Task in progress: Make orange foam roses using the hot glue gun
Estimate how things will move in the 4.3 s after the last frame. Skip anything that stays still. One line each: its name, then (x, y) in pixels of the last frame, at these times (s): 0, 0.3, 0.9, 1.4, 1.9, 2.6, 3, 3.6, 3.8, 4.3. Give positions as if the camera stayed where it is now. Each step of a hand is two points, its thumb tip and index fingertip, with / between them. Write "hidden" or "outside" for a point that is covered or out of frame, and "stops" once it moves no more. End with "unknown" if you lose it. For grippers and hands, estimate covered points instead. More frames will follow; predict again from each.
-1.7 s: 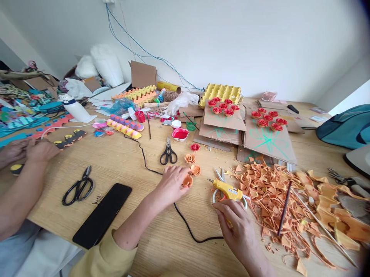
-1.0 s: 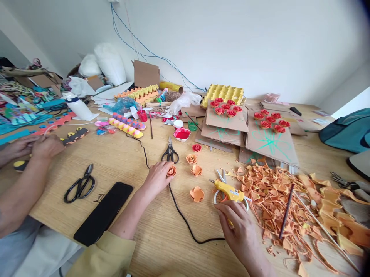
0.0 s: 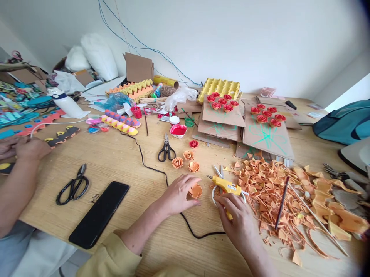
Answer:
orange four-petal cup: (195, 191) (198, 196) (185, 183) (182, 181) stops
small orange rose-center petal piece: hidden hidden (210, 194) (206, 195) (205, 200) (204, 206) (201, 211) stops
left hand: (198, 202)/(202, 182) (200, 203)/(207, 186) (188, 190)/(192, 178) (200, 205)/(204, 184) (203, 200)/(208, 194) (202, 210)/(203, 205) (199, 213)/(202, 210) stops
right hand: (219, 204)/(213, 201) (210, 204)/(203, 204) (216, 206)/(209, 206) (215, 207)/(206, 205) (212, 212)/(206, 210) (209, 210)/(205, 209) (206, 212)/(203, 209) (210, 212)/(203, 208) (212, 212)/(204, 211) (210, 215)/(205, 215)

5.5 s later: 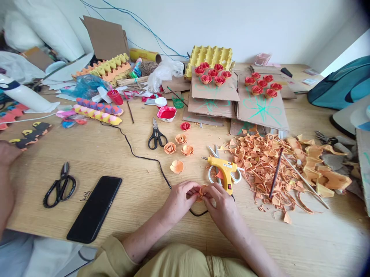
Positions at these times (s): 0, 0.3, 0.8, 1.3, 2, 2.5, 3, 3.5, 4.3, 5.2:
yellow hot glue gun: (224, 167) (224, 167) (224, 167) (224, 167) (224, 166) (232, 166) (225, 182) (222, 182) (223, 188) (235, 175)
small orange rose-center petal piece: (201, 192) (202, 192) (202, 192) (203, 194) (202, 192) (198, 185) (188, 177) stops
left hand: (197, 195)/(203, 192) (198, 194)/(203, 194) (198, 196)/(203, 197) (202, 198)/(203, 197) (199, 196)/(202, 197) (195, 189)/(198, 188) (187, 182)/(188, 180) (187, 182)/(187, 178) (187, 182)/(188, 179) (188, 183)/(189, 182)
right hand: (205, 195)/(201, 197) (206, 196)/(202, 198) (206, 195)/(202, 198) (207, 195)/(204, 200) (223, 179)/(229, 172) (231, 179)/(229, 179) (232, 187)/(215, 196) (229, 188)/(216, 200) (227, 196)/(219, 205) (244, 183)/(226, 186)

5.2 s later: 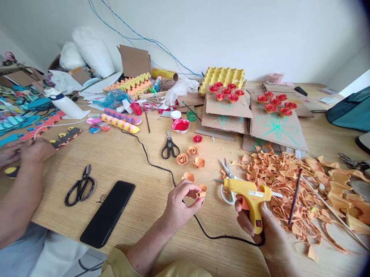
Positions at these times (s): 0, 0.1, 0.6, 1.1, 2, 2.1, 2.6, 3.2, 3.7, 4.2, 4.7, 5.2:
yellow hot glue gun: (250, 194) (252, 190) (248, 185) (238, 186) stops
small orange rose-center petal piece: (201, 192) (202, 191) (209, 201) (208, 200) (213, 205) stops
left hand: (200, 196)/(201, 196) (200, 197)/(202, 196) (206, 205)/(208, 205) (206, 204)/(207, 205) (209, 210)/(211, 210) stops
right hand: (261, 203)/(240, 205) (260, 200)/(241, 197) (242, 197)/(250, 205) (237, 195)/(245, 196) (218, 211)/(215, 213) stops

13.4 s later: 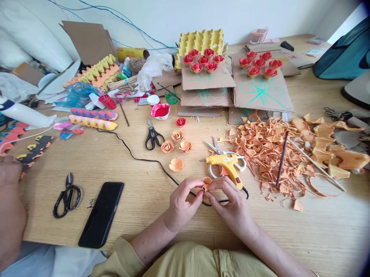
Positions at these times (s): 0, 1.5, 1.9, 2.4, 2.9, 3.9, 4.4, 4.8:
small orange rose-center petal piece: (206, 187) (205, 190) (205, 191) (205, 189) (204, 190) (204, 188) (214, 187) (219, 187)
left hand: (200, 191)/(204, 187) (200, 192)/(202, 188) (200, 193)/(202, 189) (198, 191)/(201, 187) (189, 180)/(189, 175) (201, 192)/(205, 176) (197, 192)/(206, 174) (194, 181)/(195, 186)
right hand: (209, 191)/(209, 193) (210, 192)/(209, 191) (210, 193)/(209, 194) (211, 192)/(208, 194) (211, 194)/(207, 195) (215, 187)/(213, 179) (212, 190)/(212, 186) (217, 191)/(218, 184)

